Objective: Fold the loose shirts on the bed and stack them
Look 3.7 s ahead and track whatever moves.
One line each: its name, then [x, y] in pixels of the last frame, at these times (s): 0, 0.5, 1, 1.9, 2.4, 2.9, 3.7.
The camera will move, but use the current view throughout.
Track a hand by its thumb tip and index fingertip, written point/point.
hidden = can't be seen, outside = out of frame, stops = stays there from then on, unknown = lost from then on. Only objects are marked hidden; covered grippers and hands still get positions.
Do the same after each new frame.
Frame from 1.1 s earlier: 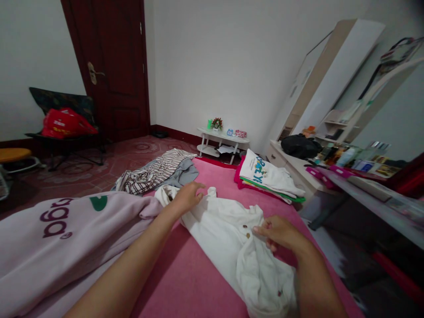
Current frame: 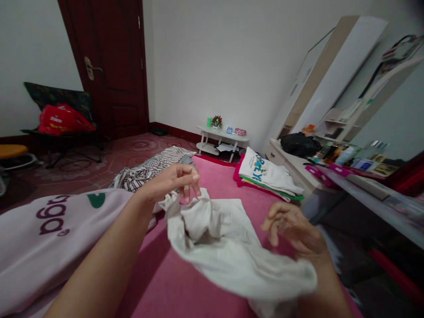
white long-sleeved shirt: [222, 243] [218, 258] [222, 256] [222, 243] [238, 223] [256, 220] [243, 238]
left hand: [201, 179]/[196, 185] [203, 207]/[195, 209] [206, 193]/[205, 192] [210, 184]/[211, 184] [223, 191]/[217, 202] unknown
right hand: [284, 213]/[271, 212] [246, 223]/[249, 221] [265, 197]/[268, 198] [160, 305]/[164, 263] [269, 194]/[271, 195] [313, 195]/[315, 191] [245, 214]/[240, 193]

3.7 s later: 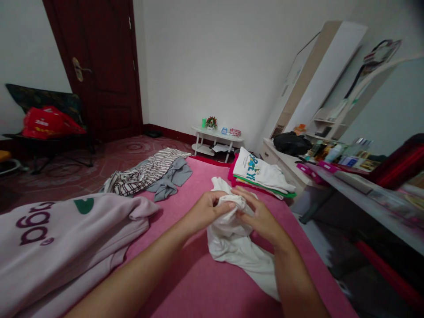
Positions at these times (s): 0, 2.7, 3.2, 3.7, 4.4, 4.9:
white long-sleeved shirt: [235, 237] [204, 211] [229, 218] [216, 218] [211, 213] [211, 212]
left hand: [238, 204]/[238, 207] [185, 176]/[188, 161] [176, 221]/[198, 188] [174, 173]/[170, 159] [184, 224]/[178, 211] [150, 233]/[155, 232]
right hand: [237, 213]/[232, 192] [236, 225]/[244, 203] [287, 205]/[286, 200] [265, 194]/[280, 178] [229, 215]/[231, 206] [229, 215]/[231, 207]

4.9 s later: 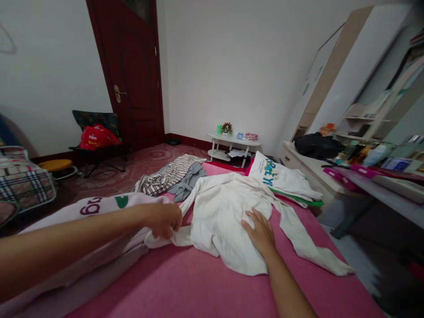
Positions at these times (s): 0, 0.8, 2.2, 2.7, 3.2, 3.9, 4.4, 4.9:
white long-sleeved shirt: [225, 215] [228, 217] [225, 257] [238, 252] [241, 237] [229, 237] [221, 241] [221, 242]
left hand: [170, 228]/[175, 227] [204, 260]/[203, 253] outside [235, 230]/[238, 215] [235, 229]/[237, 214] [215, 204]/[221, 194] [203, 202]/[203, 188] unknown

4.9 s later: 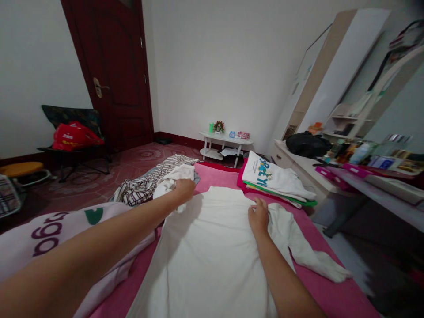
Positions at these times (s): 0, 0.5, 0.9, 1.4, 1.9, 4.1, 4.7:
white long-sleeved shirt: [215, 252] [219, 247] [222, 236] [220, 249] [216, 283] [225, 274] [225, 274]
right hand: [254, 208]/[254, 198] [249, 200]/[251, 199] [252, 191]/[252, 190] [240, 196]/[243, 192] [242, 230]/[243, 216] [307, 289]/[301, 286] [253, 217]/[251, 207]

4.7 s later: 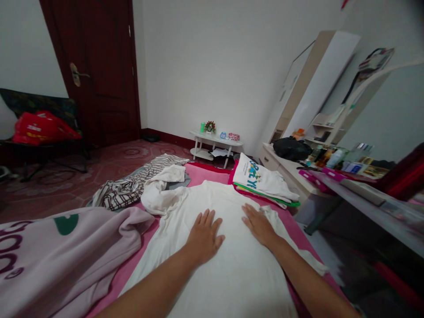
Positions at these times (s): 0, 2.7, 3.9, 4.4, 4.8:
white long-sleeved shirt: [231, 252] hidden [203, 277] [215, 273] [231, 259]
right hand: [242, 218]/[240, 208] [216, 223]/[217, 211] [211, 213]/[212, 208] [226, 191]/[230, 193] [250, 208]/[250, 205]

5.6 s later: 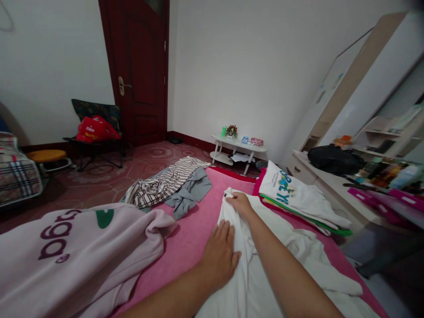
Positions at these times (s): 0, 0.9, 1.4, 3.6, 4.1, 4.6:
white long-sleeved shirt: [252, 261] [255, 280] [265, 303] [263, 314] outside [265, 312]
left hand: [240, 252]/[234, 227] [240, 253]/[235, 230] [239, 253]/[235, 231] [228, 230]/[238, 213] outside outside
right hand: [227, 197]/[230, 201] [243, 210]/[245, 209] [302, 257]/[314, 264] unknown

